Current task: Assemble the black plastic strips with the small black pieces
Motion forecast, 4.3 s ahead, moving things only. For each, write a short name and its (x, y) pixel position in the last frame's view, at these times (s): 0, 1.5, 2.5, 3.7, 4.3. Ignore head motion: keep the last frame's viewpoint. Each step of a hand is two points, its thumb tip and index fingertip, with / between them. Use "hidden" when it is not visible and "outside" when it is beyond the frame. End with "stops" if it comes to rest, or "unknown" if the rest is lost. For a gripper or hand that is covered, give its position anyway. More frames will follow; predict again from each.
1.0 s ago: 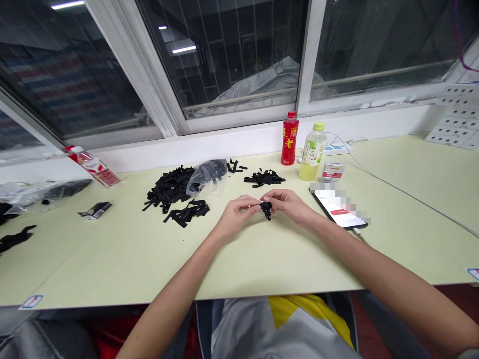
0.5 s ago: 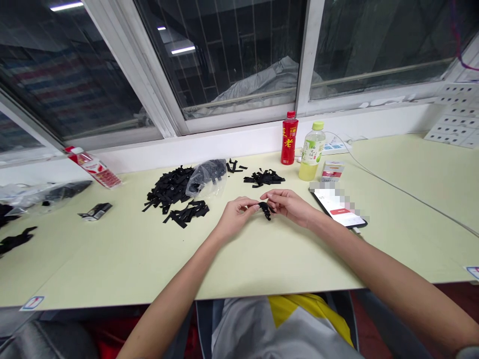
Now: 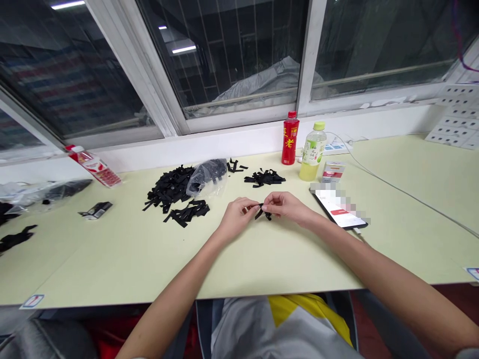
black plastic strip: (260, 210) (258, 210) (262, 210) (257, 227) hidden
left hand: (259, 206)/(263, 209) (259, 200)/(264, 211) (264, 215)/(266, 218) (267, 220)/(264, 229) (216, 205)/(223, 205)
right hand: (262, 209)/(265, 209) (262, 204)/(265, 208) (264, 212)/(266, 219) (262, 205)/(269, 219) (269, 196)/(266, 199)

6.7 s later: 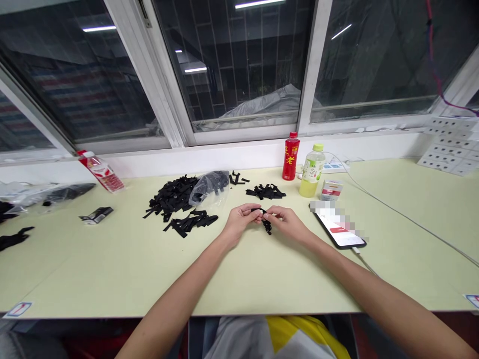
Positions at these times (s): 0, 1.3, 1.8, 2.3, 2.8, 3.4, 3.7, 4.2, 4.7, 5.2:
black plastic strip: (261, 211) (266, 215) (268, 214) (265, 212) (268, 207) (267, 210) (265, 213) (272, 215) stops
left hand: (262, 212)/(261, 207) (267, 222)/(269, 224) (266, 218)/(265, 217) (260, 211)/(261, 210) (267, 225)/(268, 225) (263, 225)/(260, 227) (257, 214)/(257, 218) (269, 217)/(269, 221) (271, 222)/(270, 225) (268, 218)/(268, 221)
right hand: (265, 215)/(263, 222) (266, 216)/(268, 217) (267, 215)/(267, 213) (272, 210)/(271, 213) (277, 204)/(274, 206) (274, 206)/(273, 208) (271, 211)/(273, 211) (267, 217)/(269, 215) (269, 218)/(269, 215) (272, 213)/(269, 208)

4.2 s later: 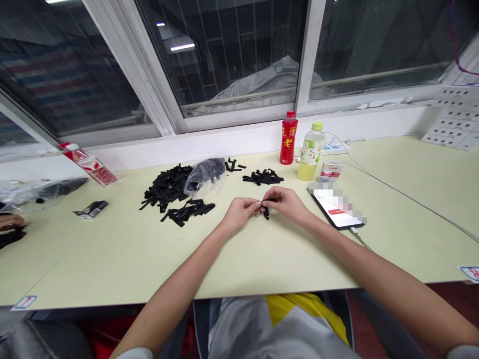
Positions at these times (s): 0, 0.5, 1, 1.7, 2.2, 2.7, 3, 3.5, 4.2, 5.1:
black plastic strip: (268, 200) (267, 202) (265, 199) (255, 197) (257, 200) (261, 202) (262, 203) (260, 205) (271, 198) (260, 206)
left hand: (264, 203)/(266, 207) (267, 208)/(267, 210) (264, 203)/(264, 207) (256, 196)/(258, 199) (260, 199)/(260, 201) (263, 202)/(265, 206) (266, 205)/(268, 206) (265, 203)/(269, 212) (263, 205)/(266, 203) (262, 199)/(262, 210)
right hand: (263, 203)/(265, 201) (265, 204)/(265, 201) (268, 199)/(265, 194) (261, 212)/(260, 213) (261, 214)/(261, 215) (263, 198)/(265, 201) (261, 200)/(264, 202) (261, 201)/(263, 205) (265, 197)/(264, 197) (262, 200)/(264, 202)

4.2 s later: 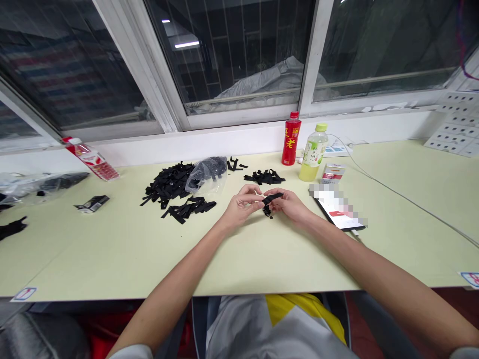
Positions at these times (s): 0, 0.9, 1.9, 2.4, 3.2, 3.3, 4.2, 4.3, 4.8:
black plastic strip: (272, 198) (261, 206) hidden hidden hidden hidden hidden hidden hidden
black plastic strip: hidden hidden hidden (270, 191) (259, 200) (259, 199) (265, 195) (265, 195) (262, 200)
left hand: (265, 205)/(268, 203) (263, 198)/(264, 210) (213, 196)/(218, 197) (231, 196)/(234, 194) (260, 202)/(261, 201) (259, 202)/(261, 202) (259, 210)/(257, 211) (259, 211)/(256, 210) (257, 207)/(253, 209)
right hand: (267, 197)/(266, 197) (264, 200)/(266, 202) (274, 194)/(272, 190) (278, 193)/(276, 190) (265, 198)/(262, 203) (265, 199)/(262, 202) (271, 191)/(268, 194) (271, 192)/(269, 194) (266, 198)/(266, 201)

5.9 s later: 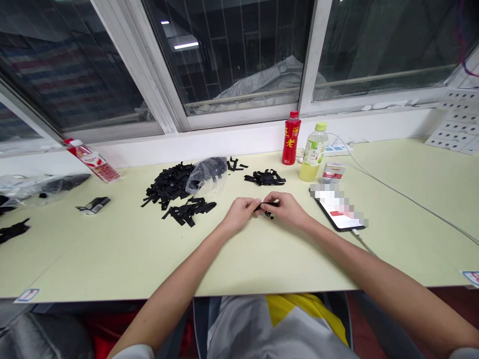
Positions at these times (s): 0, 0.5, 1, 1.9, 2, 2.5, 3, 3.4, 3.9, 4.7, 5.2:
black plastic strip: (266, 204) (266, 205) (269, 199) (265, 200) (264, 199) (263, 197) (264, 200) (265, 201) (257, 200) stops
left hand: (264, 200)/(263, 212) (266, 209)/(266, 214) (267, 209)/(267, 209) (264, 202)/(267, 204) (265, 201)/(266, 203) (265, 203)/(265, 207) (266, 205)/(265, 210) (265, 203)/(269, 203) (258, 199)/(261, 200) (258, 200)/(261, 205) (258, 201)/(261, 205)
right hand: (262, 205)/(264, 208) (263, 203)/(263, 205) (264, 200)/(265, 202) (265, 200)/(266, 205) (265, 199)/(266, 205) (264, 201)/(260, 199) (265, 202)/(262, 200) (265, 199)/(265, 200) (271, 206)/(271, 207) (271, 211)/(267, 213) (268, 213)/(267, 214)

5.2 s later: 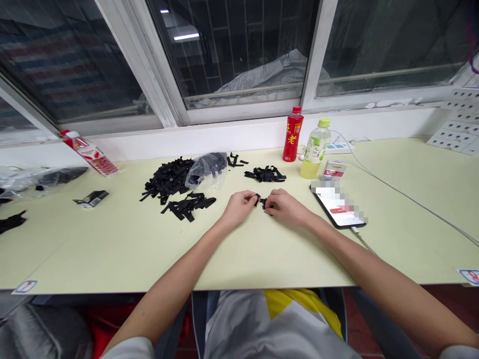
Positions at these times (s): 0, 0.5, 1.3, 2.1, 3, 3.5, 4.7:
left hand: (258, 197)/(261, 202) (262, 201)/(266, 203) (265, 200)/(268, 206) (266, 200)/(270, 204) (265, 200)/(266, 204) (262, 200)/(258, 212) (251, 194)/(253, 193)
right hand: (267, 210)/(267, 211) (267, 202)/(266, 204) (265, 200)/(262, 200) (267, 191)/(264, 196) (266, 199)/(267, 200) (268, 194)/(265, 198) (273, 193)/(267, 196)

